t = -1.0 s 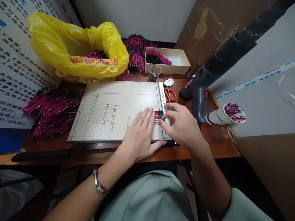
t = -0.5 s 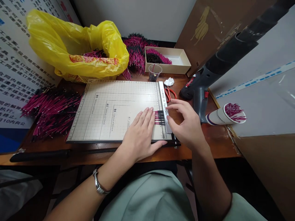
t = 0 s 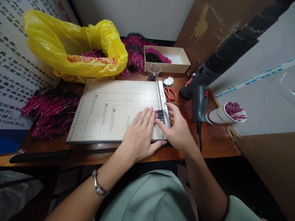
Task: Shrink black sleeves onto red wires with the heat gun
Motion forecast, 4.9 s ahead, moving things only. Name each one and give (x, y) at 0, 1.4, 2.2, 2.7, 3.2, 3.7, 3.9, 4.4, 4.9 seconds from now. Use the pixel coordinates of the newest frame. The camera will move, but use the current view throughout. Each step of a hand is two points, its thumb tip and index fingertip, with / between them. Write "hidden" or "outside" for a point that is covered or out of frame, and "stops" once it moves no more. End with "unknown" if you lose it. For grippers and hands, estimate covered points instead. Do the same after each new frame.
right hand: (158, 119)/(163, 103) (172, 114)/(172, 100) (163, 126)/(164, 105) (163, 124)/(163, 107) (162, 120)/(162, 107) (162, 119)/(164, 106) (163, 116)/(165, 103) (160, 110)/(161, 100) (165, 108)/(164, 98)

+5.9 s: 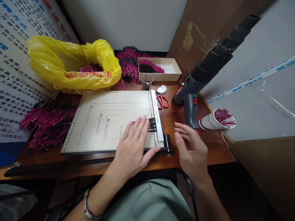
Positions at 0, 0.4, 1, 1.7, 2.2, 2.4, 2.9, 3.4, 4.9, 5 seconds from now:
bunch of red wires with black sleeves: (149, 125) (148, 125) (138, 122) stops
red wire with black sleeve: hidden hidden (142, 131) (142, 138) (144, 140) (143, 141) (143, 141) (143, 140) (140, 140) (140, 140)
left hand: (159, 146)/(148, 120) (155, 143)/(148, 122) (138, 131)/(139, 133) (138, 136)/(141, 139) (140, 138)/(141, 141) (140, 138)/(140, 141) (140, 138)/(140, 142) (140, 139)/(141, 141) (142, 130)/(141, 134) (141, 130)/(140, 135)
right hand: (177, 132)/(176, 124) (165, 134)/(165, 123) (152, 140)/(150, 134) (155, 144)/(150, 136) (153, 146)/(149, 143) (153, 145)/(149, 143) (152, 146)/(148, 142) (152, 146)/(148, 141) (148, 149)/(149, 132) (148, 149)/(148, 133)

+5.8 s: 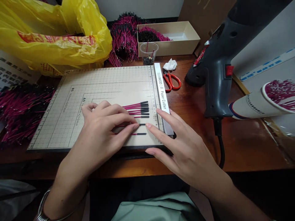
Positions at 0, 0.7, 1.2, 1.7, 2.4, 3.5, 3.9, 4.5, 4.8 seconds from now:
red wire with black sleeve: (139, 125) (128, 126) stops
red wire with black sleeve: hidden (139, 117) (138, 112) (137, 119) (138, 118) (127, 118) (127, 118) (127, 118) (137, 118)
left hand: (136, 122)/(135, 128) (138, 114)/(136, 120) (137, 110)/(135, 116) (136, 116)/(136, 122) (136, 115)/(135, 121) (136, 78)/(124, 87) (149, 49)/(130, 53) (134, 111)/(132, 114) (135, 116)/(132, 118)
right hand: (148, 149)/(147, 126) (164, 136)/(150, 110) (160, 152)/(148, 116) (157, 148)/(145, 117) (159, 146)/(146, 117) (159, 141)/(146, 113) (160, 141)/(146, 113) (157, 146)/(146, 118) (156, 146)/(146, 118)

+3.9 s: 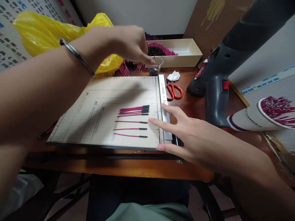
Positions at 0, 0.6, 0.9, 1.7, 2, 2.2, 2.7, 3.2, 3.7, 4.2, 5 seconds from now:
red wire with black sleeve: (131, 122) (131, 122) (140, 122) (140, 122) (140, 122) (140, 122) (140, 121) (136, 121) stops
left hand: (155, 64)/(139, 66) (138, 116)/(136, 118) (139, 120)/(135, 122) (139, 122)/(135, 123) (139, 121)/(135, 123) (139, 120)/(136, 123) (140, 121)/(136, 123) (141, 114)/(137, 116) (140, 109)/(138, 113) (138, 106)/(136, 110) (141, 113)/(138, 116)
right hand: (158, 144)/(148, 119) (156, 149)/(148, 123) (156, 149)/(148, 123) (155, 147)/(148, 122) (155, 148)/(148, 123) (155, 149)/(148, 123) (157, 146)/(150, 121) (154, 139)/(150, 114) stops

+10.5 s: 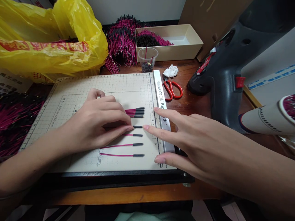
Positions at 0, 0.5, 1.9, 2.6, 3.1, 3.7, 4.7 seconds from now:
left hand: (131, 127)/(129, 128) (132, 127)/(130, 128) (133, 115)/(130, 118) (132, 120)/(128, 121) stops
right hand: (154, 155)/(143, 128) (154, 158)/(143, 129) (153, 146)/(145, 120) (153, 148)/(143, 121) stops

